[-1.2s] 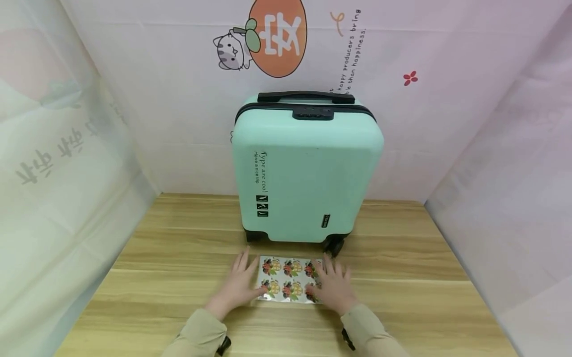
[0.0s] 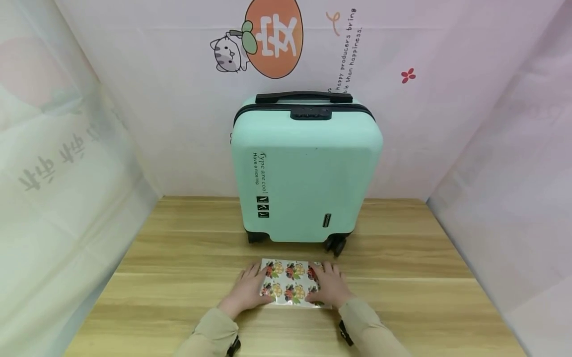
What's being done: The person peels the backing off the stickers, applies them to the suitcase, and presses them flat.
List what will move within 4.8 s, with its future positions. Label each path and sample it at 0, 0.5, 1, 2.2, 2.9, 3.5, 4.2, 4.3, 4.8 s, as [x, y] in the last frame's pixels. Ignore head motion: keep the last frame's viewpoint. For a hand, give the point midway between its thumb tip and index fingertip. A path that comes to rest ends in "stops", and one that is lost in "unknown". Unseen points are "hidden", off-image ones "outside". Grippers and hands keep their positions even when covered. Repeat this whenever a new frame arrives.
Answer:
single floral sticker: [312, 272] [316, 273] [318, 272] [304, 267] [300, 265] [298, 261] [293, 255] stops
left hand: [276, 284] [277, 284] [277, 284] [275, 255] [289, 257] [286, 261] [286, 259] stops
right hand: [312, 281] [316, 274] [329, 268] [317, 264] [312, 260] [311, 253] [309, 251] [307, 253] [300, 258]

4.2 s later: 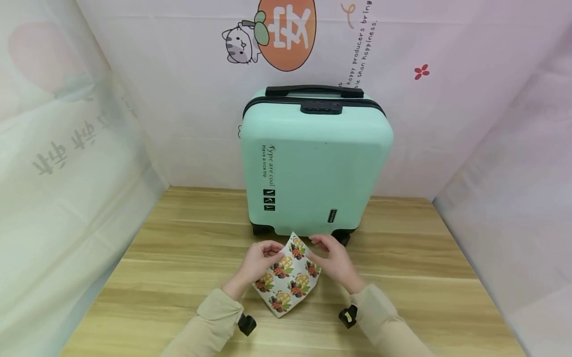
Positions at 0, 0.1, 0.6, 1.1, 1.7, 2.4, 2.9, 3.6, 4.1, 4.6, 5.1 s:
single floral sticker: [298, 249] [297, 249] [301, 249] [299, 250] [294, 250] [294, 253] [294, 254] [295, 254] [298, 253] [300, 254] [310, 252]
right hand: [313, 246] [312, 248] [305, 252] [300, 253] [298, 254] [297, 255] [298, 256] [300, 257] [305, 252] [310, 252] [323, 249]

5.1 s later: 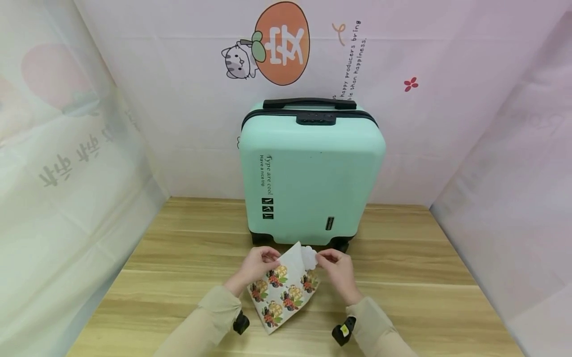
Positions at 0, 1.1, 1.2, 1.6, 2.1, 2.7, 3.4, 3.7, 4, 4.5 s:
single floral sticker: [308, 258] [310, 252] [307, 251] [303, 253] [298, 259] [293, 263] [295, 254] [300, 244] [296, 236] [293, 234]
left hand: [286, 261] [289, 255] [290, 254] [295, 253] [295, 257] [292, 248] [292, 241] [283, 236] [290, 238] [287, 235]
right hand: [321, 255] [326, 253] [324, 251] [318, 253] [314, 256] [312, 254] [306, 255] [313, 245] [312, 239] [310, 234]

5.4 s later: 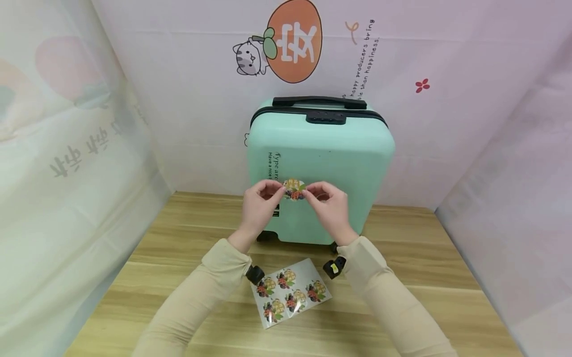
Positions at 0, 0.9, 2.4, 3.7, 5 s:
single floral sticker: [294, 188] [297, 171] stops
left hand: [291, 188] [295, 170] [287, 165] [287, 185] [280, 193]
right hand: [308, 191] [311, 172] [312, 170] [316, 173] [288, 185]

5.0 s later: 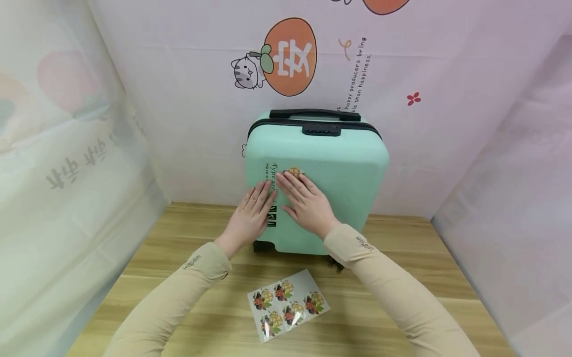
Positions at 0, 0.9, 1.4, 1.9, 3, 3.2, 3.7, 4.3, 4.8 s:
left hand: [277, 202] [275, 203] [275, 202] [274, 203] [267, 255] [270, 264] [276, 277] [280, 287] [282, 288]
right hand: [285, 194] [294, 189] [304, 194] [308, 198] [330, 265] [334, 275] [332, 284] [319, 292] [314, 294]

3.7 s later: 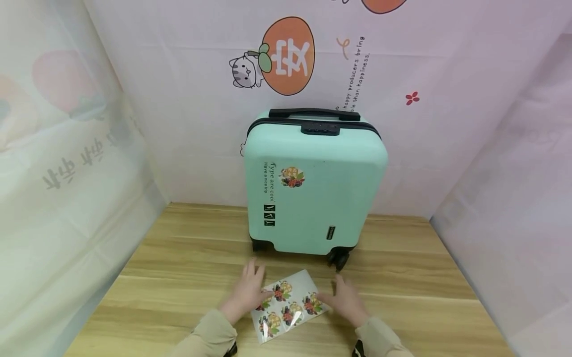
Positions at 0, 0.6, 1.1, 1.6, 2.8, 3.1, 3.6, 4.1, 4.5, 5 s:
sheet of floral stickers: [287, 303] [287, 303] [287, 303] [287, 302] [285, 297] [284, 299] [285, 296] [296, 298] [299, 282] [288, 270]
left hand: [274, 278] [279, 288] [281, 289] [283, 289] [295, 258] [298, 263] [296, 265] [291, 264] [291, 257] [293, 253]
right hand: [331, 285] [318, 293] [314, 295] [313, 292] [311, 275] [308, 273] [306, 270] [309, 265] [310, 250] [300, 256]

